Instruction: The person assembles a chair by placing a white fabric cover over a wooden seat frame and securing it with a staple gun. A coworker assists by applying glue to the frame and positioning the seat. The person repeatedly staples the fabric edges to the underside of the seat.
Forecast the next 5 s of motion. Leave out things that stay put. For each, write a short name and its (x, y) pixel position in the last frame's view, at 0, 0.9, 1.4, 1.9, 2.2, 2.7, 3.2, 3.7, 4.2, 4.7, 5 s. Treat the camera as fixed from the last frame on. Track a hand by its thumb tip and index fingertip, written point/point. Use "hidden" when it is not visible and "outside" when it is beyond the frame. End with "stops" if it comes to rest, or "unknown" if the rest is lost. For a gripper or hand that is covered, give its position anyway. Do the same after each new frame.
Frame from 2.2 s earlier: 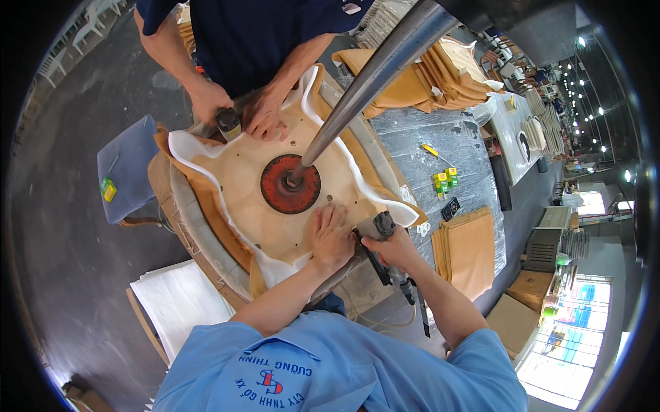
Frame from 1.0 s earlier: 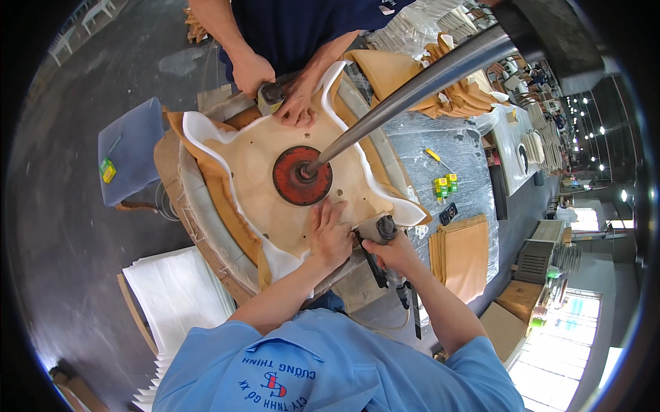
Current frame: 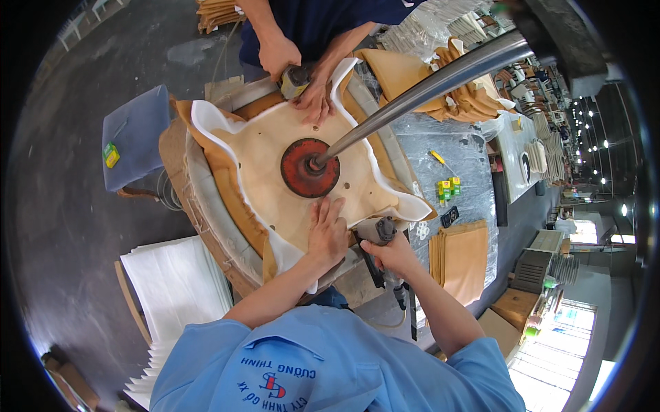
grey pneumatic staple gun: (379, 237) (374, 236) (370, 240) (376, 247) (386, 247) (396, 246) (382, 264) (399, 305) (421, 253) (416, 227) (418, 232)
left hand: (348, 233)/(343, 227) (340, 233)/(339, 218) (328, 230)/(333, 220) (344, 285)/(348, 268) (328, 285)/(330, 255) (316, 279)/(324, 253) (334, 282)/(341, 261) (348, 279)/(357, 259) (357, 278)/(358, 246) (362, 279)/(353, 248) (363, 278)/(351, 247)
right hand: (361, 241)/(368, 242) (355, 243)/(363, 245) (351, 247)/(360, 250) (358, 248)/(362, 251) (371, 247)/(372, 247) (380, 250)/(381, 250) (369, 269)/(375, 252) (390, 301)/(398, 297) (416, 248)/(416, 251) (414, 224)/(413, 228) (425, 231)/(425, 232)

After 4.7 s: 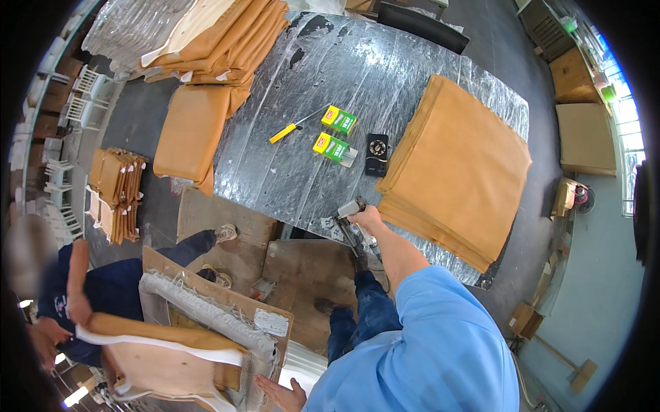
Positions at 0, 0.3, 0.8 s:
right hand: (347, 218)/(357, 215) (366, 211)/(372, 206) (397, 195)/(400, 185)

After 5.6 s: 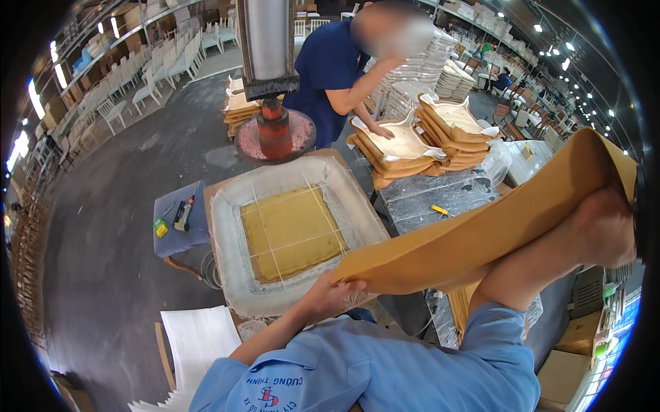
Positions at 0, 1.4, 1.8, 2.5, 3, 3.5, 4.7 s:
tan leather cover sheet: (485, 235) (262, 114) (294, 196) (296, 233) (295, 236) (298, 239) (267, 242)
left hand: (360, 287)/(362, 276) (168, 116)/(170, 117) (209, 249)/(214, 254) (222, 308)/(224, 300) (225, 312)/(224, 305) (227, 314)/(224, 308) outside

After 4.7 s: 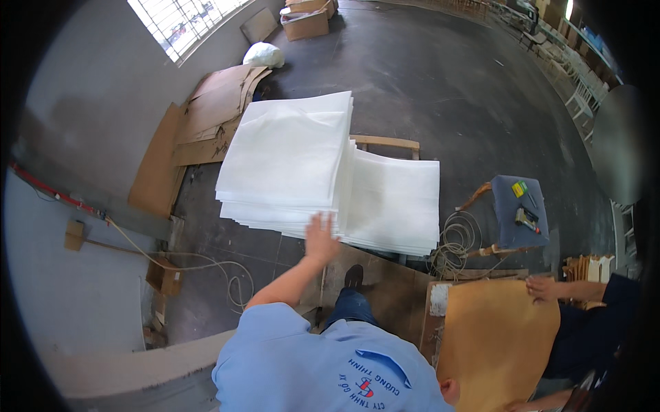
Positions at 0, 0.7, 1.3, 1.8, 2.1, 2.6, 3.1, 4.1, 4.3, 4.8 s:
wooden seat board with white padding: (287, 149) (286, 136) (290, 132) (271, 108) (273, 111) (335, 146) (342, 175) (481, 148) (471, 161) (459, 144)
left hand: (344, 240)/(336, 211) (298, 194)/(307, 171) (308, 184)/(316, 164) (247, 151)/(259, 127) (256, 154)/(270, 137) (260, 194)/(271, 185) (281, 197)/(294, 193) (480, 68)/(501, 55) (469, 147)/(487, 140) (452, 230)/(456, 213)
right hand: (439, 379)/(445, 381) (439, 275)/(448, 272) (434, 260)/(443, 255) (436, 268)/(446, 261) (437, 295)/(447, 290) (447, 250)/(440, 234) (350, 199)/(347, 192) (441, 259)/(456, 235) (469, 208)/(472, 202) (533, 207)/(524, 197)

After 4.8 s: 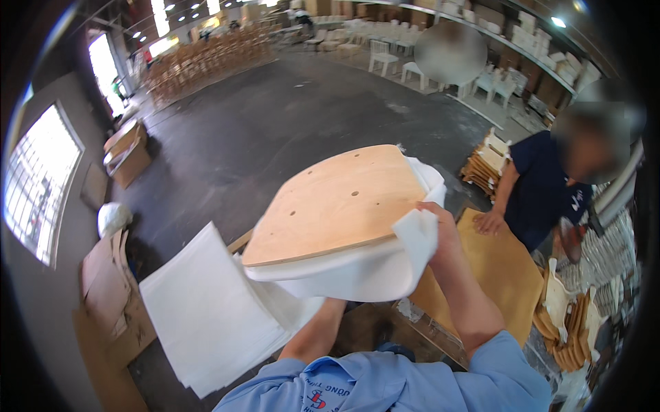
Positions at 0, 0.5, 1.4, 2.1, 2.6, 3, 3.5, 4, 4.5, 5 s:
wooden seat board with white padding: (340, 211) (476, 234) (532, 261) (513, 288) (506, 294) (501, 291) (499, 290) (505, 290) (505, 299) (496, 291)
left hand: (380, 265)/(372, 250) (371, 233)/(377, 224) (473, 215)/(485, 216) (466, 232)/(472, 245) (453, 273)/(447, 270) (448, 278)/(443, 273) (447, 282)/(442, 274) (455, 275)/(444, 271) (435, 265)/(437, 272) (440, 263)/(434, 269)
right hand: (430, 205)/(417, 202) (527, 282)/(521, 281) (560, 330)/(555, 318) (531, 343)/(526, 334) (517, 340)/(517, 338) (514, 341)/(516, 342) (510, 346)/(516, 352) (515, 349)/(517, 352) (518, 363)/(517, 363) (522, 343)/(518, 345)

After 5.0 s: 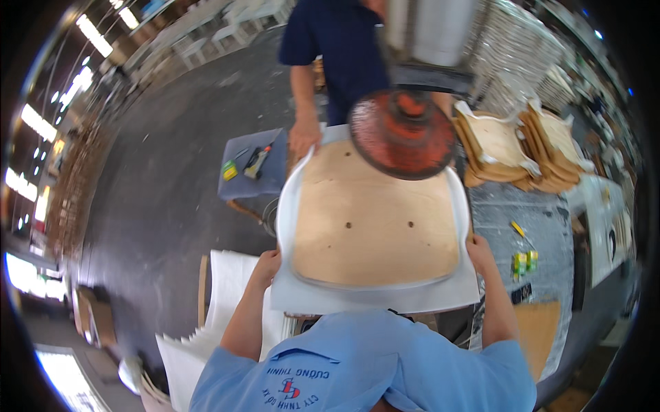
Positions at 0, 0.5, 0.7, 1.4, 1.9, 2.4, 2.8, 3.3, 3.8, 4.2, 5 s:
left hand: (287, 249)/(291, 254) (283, 249)/(287, 257) (287, 258)/(295, 266) (286, 243)/(292, 249) (284, 244)/(291, 251) (269, 237)/(273, 251) (308, 219)/(306, 219) (346, 254)/(345, 225) (345, 255)/(348, 230) (336, 263)/(339, 257) (449, 273)/(461, 281)
right hand: (460, 237)/(459, 239) (462, 238)/(463, 242) (463, 238)/(464, 243) (465, 237)/(466, 246) (469, 235)/(469, 244) (466, 234)/(473, 244) (441, 208)/(446, 208) (401, 244)/(405, 221) (401, 248)/(405, 224) (459, 238)/(458, 230) (453, 271)/(462, 286)

